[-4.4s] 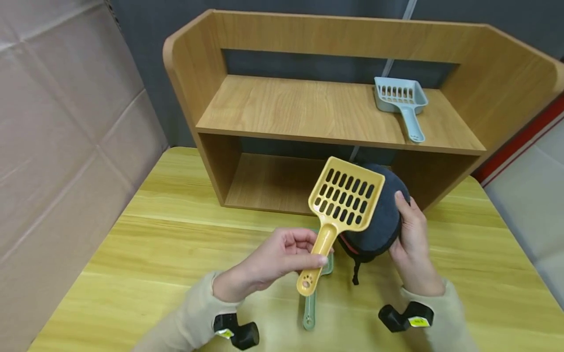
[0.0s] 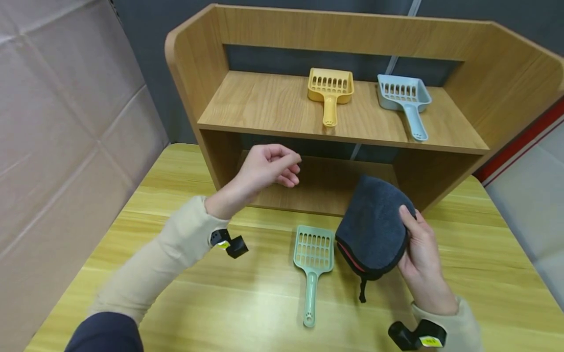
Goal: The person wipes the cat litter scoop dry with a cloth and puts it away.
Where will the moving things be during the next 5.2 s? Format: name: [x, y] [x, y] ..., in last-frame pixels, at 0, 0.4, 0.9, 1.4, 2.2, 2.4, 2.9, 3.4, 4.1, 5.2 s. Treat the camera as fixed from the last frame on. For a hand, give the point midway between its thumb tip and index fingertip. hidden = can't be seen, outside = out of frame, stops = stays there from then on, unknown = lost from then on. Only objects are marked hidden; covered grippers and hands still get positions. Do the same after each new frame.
green litter scoop: [313, 263] [313, 263] [313, 263] [313, 263] [313, 263] [313, 263] [313, 263] [315, 263] [313, 259] [322, 235]
left hand: [300, 161] [309, 205] [309, 237] [309, 260] [303, 292] [304, 293] [311, 295] [315, 293] [313, 290] [320, 271]
right hand: [404, 206] [403, 206] [401, 206] [402, 207] [401, 208] [401, 208] [402, 208] [402, 207] [403, 208] [376, 213]

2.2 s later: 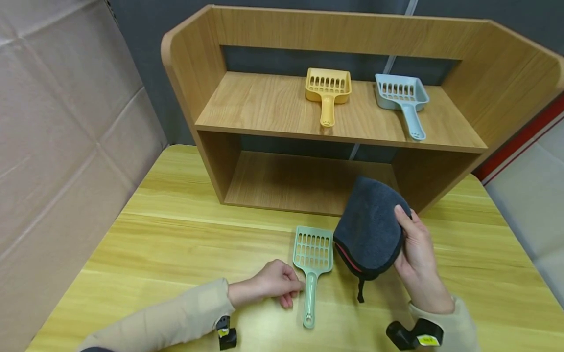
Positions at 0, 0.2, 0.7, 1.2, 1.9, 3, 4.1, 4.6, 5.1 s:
green litter scoop: [312, 264] [312, 264] [312, 264] [314, 264] [312, 260] [321, 235] [324, 232] [326, 234] [326, 250]
dark grey cloth: [371, 227] [370, 227] [371, 227] [372, 227] [372, 226] [362, 226] [345, 221] [357, 223] [346, 228]
left hand: [302, 293] [303, 294] [310, 295] [314, 293] [313, 291] [319, 272] [325, 269] [318, 273] [317, 279]
right hand: [400, 207] [400, 207] [401, 207] [401, 207] [402, 207] [374, 213] [341, 215] [367, 204] [339, 216]

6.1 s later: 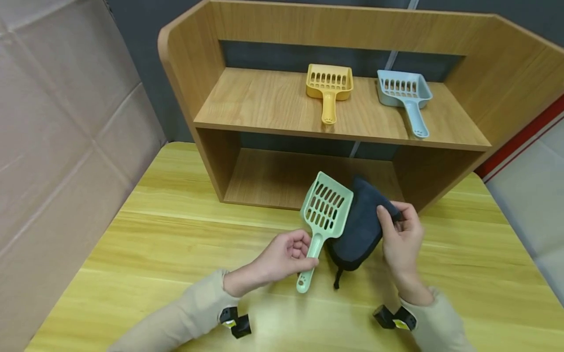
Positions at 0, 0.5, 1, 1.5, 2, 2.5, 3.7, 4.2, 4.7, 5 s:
green litter scoop: [323, 221] [327, 227] [323, 227] [285, 176] [256, 125] [248, 93] [251, 87] stops
dark grey cloth: [362, 224] [367, 222] [379, 216] [389, 218] [389, 222] [389, 223] [385, 227] stops
left hand: [316, 262] [319, 268] [311, 269] [280, 222] [256, 166] [250, 121] [250, 105] [245, 104] [246, 100] [247, 96]
right hand: [382, 207] [388, 207] [406, 202] [424, 203] [423, 206] [423, 207] [417, 210] stops

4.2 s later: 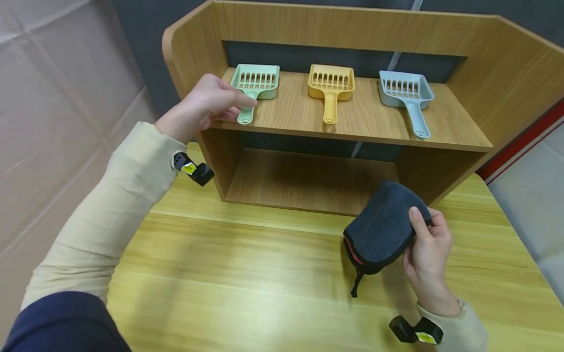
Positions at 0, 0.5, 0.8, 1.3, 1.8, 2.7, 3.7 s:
dark grey cloth: [385, 227] [385, 227] [386, 227] [388, 232] [387, 238] [400, 261] hidden
left hand: [247, 104] [248, 100] [250, 96] [242, 92] [231, 92] [235, 148] unknown
right hand: [417, 210] [418, 211] [419, 211] [422, 215] [422, 220] [440, 248] unknown

